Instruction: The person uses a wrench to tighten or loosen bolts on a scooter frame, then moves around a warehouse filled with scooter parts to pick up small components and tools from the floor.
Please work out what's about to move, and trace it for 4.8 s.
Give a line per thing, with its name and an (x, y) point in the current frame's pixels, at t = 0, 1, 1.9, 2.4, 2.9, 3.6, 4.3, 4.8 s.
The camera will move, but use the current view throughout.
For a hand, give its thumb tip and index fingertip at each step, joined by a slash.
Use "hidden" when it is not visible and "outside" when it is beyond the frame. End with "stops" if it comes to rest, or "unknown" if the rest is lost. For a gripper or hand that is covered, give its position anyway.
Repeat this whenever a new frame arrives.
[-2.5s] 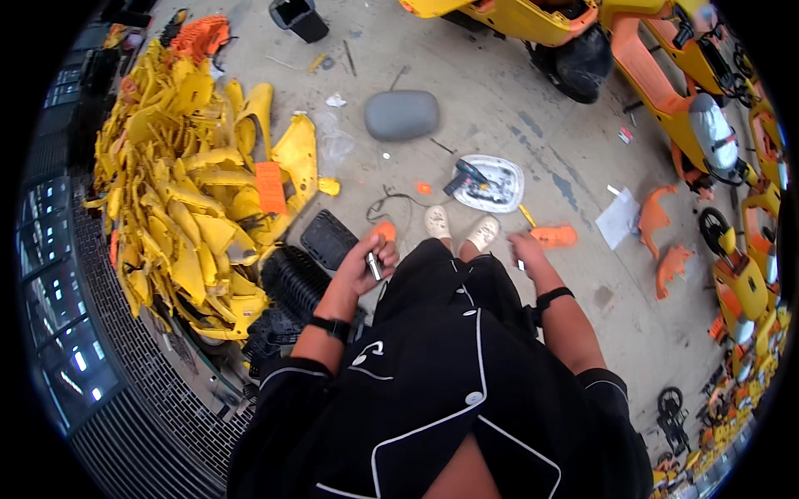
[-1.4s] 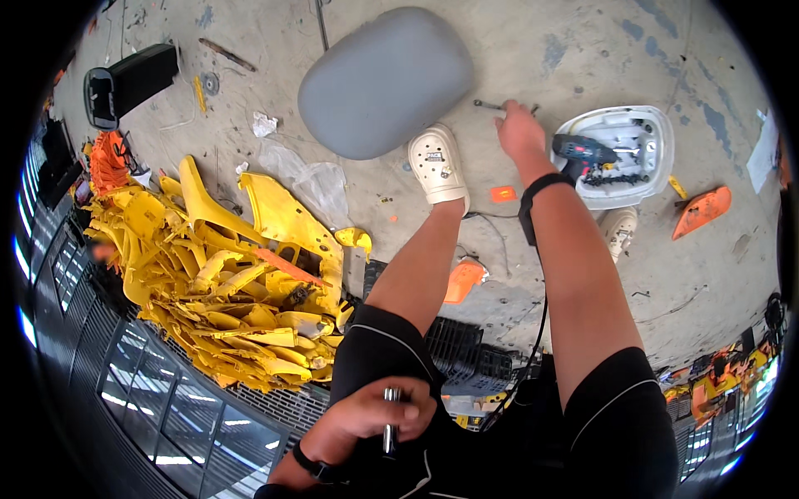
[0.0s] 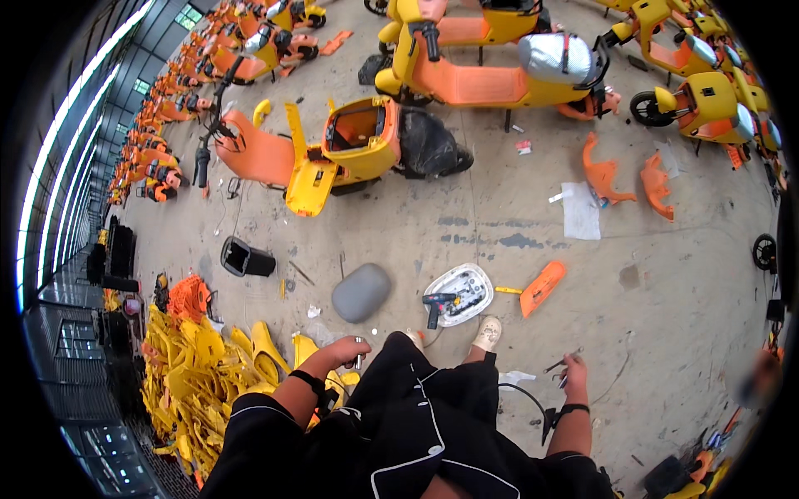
slim chrome socket bit: (358, 354) (502, 307) (720, 260) (754, 272) (748, 259) hidden hidden hidden
left hand: (369, 348)/(365, 354) (512, 293)/(513, 293) (727, 253)/(725, 256) (757, 272)/(755, 272) (751, 260)/(748, 261) unknown
right hand: (568, 354)/(564, 359) (573, 476)/(565, 479) (657, 436)/(655, 437) (674, 420)/(670, 420) unknown

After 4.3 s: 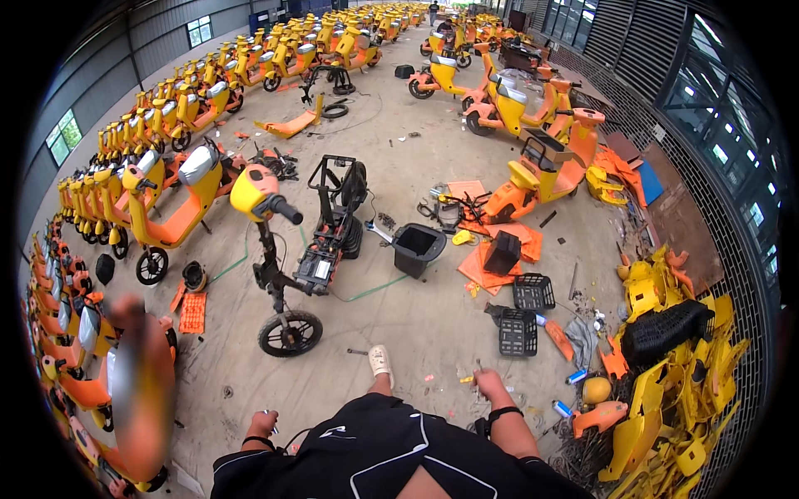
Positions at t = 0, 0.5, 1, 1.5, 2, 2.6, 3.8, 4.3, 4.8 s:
small dark wrench: (479, 368) hidden hidden hidden hidden (407, 170) (382, 191) (382, 196) (381, 202)
slim chrome socket bit: hidden hidden (345, 331) (350, 276) (360, 213) (383, 195) (373, 202) (369, 209) (374, 201)
thick chrome deep socket: hidden hidden hidden hidden (410, 175) (413, 168) (383, 190) (391, 195) (384, 202)
left hand: (277, 415)/(276, 421) (344, 283)/(336, 286) (340, 318)/(343, 326) (348, 269)/(351, 275) (358, 208)/(360, 210) (375, 200)/(381, 198) (377, 200)/(374, 207) (373, 207)/(369, 215) (369, 192)/(374, 198)
right hand: (475, 374)/(475, 383) (502, 378)/(503, 383) (501, 220)/(503, 224) (450, 179)/(448, 181) (401, 173)/(400, 177) (408, 170)/(406, 171) (375, 182)/(374, 184) (383, 188)/(382, 189) (373, 193)/(374, 199)

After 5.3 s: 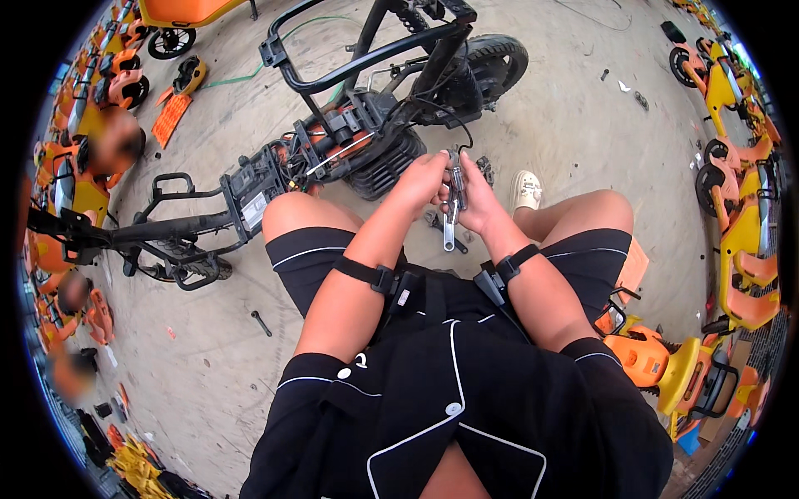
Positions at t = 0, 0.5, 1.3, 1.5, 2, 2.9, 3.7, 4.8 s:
small dark wrench: (454, 187) (445, 194) (451, 198) (454, 206) (450, 218) (432, 197) (414, 162) (424, 124)
slim chrome socket bit: (447, 162) (445, 173) (446, 180) (440, 186) (424, 198) hidden (412, 189) (412, 189)
thick chrome deep socket: (459, 190) (450, 197) (453, 204) (454, 212) (456, 225) (473, 234) (464, 228) (518, 136)
left hand: (443, 153)/(452, 169) (445, 155)/(451, 156) (447, 159)/(443, 155) (444, 165)/(438, 170) (430, 171)/(435, 182) (416, 179)/(427, 184) (419, 166)/(410, 179) (429, 128)/(419, 135)
right hand: (463, 153)/(444, 173) (462, 155)/(447, 163) (453, 174)/(445, 169) (447, 187)/(438, 178) (439, 204)/(428, 201) (470, 218)/(465, 218) (459, 231)/(462, 223) (496, 106)/(487, 100)

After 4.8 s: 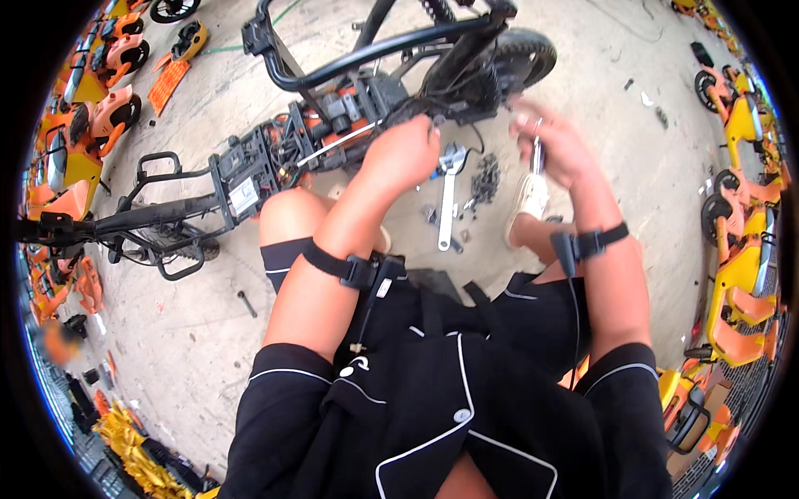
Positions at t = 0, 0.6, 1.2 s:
small dark wrench: (432, 126) (425, 143) (420, 120)
thick chrome deep socket: (537, 155) (489, 150) (460, 146)
left hand: (437, 133)/(424, 137) (463, 160)/(450, 139) (450, 120)/(440, 126)
right hand: (517, 118)/(507, 106) (481, 163)/(487, 96) (462, 166)/(461, 150)

